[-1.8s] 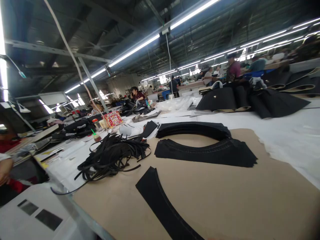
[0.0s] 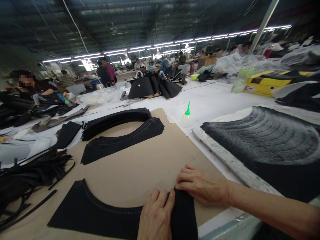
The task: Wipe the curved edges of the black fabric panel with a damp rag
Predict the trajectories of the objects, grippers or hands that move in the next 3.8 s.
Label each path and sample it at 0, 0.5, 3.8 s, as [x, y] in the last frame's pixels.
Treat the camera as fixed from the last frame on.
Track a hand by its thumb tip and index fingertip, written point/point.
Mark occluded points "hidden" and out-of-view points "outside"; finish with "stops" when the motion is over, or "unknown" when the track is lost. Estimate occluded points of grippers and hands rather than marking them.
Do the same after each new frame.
curved black fabric panel: [125, 222] [125, 221] [140, 135]
curved black fabric panel: [278, 173] [278, 173] [271, 169]
left hand: [162, 211]/[173, 190] [166, 207]/[177, 188] [185, 165]/[197, 161]
right hand: [185, 190]/[177, 192] [190, 187]/[176, 186] [291, 178]/[276, 171]

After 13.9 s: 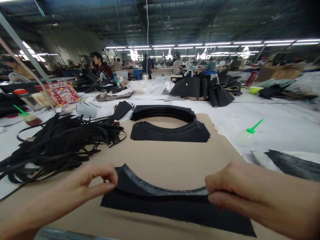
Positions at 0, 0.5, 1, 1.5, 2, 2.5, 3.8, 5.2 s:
thin black fabric strip: [161, 197] [168, 207] [174, 215] [173, 200] [171, 198] [171, 197] [170, 197] [176, 200]

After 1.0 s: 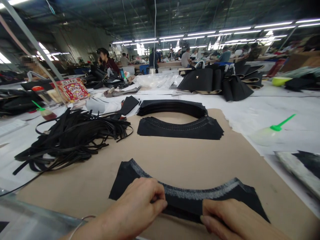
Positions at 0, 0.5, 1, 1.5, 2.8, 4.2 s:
thin black fabric strip: [182, 215] [181, 199] [179, 196] [178, 195] [178, 195] [185, 199]
left hand: [162, 202]/[162, 210] [165, 189]/[165, 192] [164, 188]/[164, 192] [163, 187]/[163, 191] [164, 185]/[163, 191] [163, 190]/[163, 193]
right hand: [201, 213]/[211, 232] [197, 195]/[200, 206] [195, 193]/[197, 202] [194, 192]/[195, 201] [195, 194]/[197, 203] [222, 204]/[213, 205]

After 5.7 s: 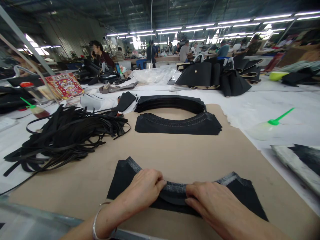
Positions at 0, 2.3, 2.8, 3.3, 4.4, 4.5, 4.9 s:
thin black fabric strip: [174, 195] [155, 222] [167, 221] [184, 220] [176, 191] stops
left hand: [165, 181]/[162, 192] [134, 203]/[135, 187] [152, 214]/[156, 204] [163, 213]/[166, 223] [163, 185]/[164, 189] stops

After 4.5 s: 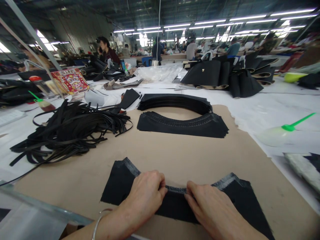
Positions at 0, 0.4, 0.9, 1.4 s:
thin black fabric strip: [176, 194] [176, 194] [175, 193] [185, 195]
left hand: [163, 186]/[163, 190] [163, 186]/[163, 190] [162, 186]/[164, 189] [179, 203]/[187, 196]
right hand: [189, 191]/[190, 200] [189, 190]/[189, 199] [191, 193]/[189, 193] [192, 192]/[193, 186]

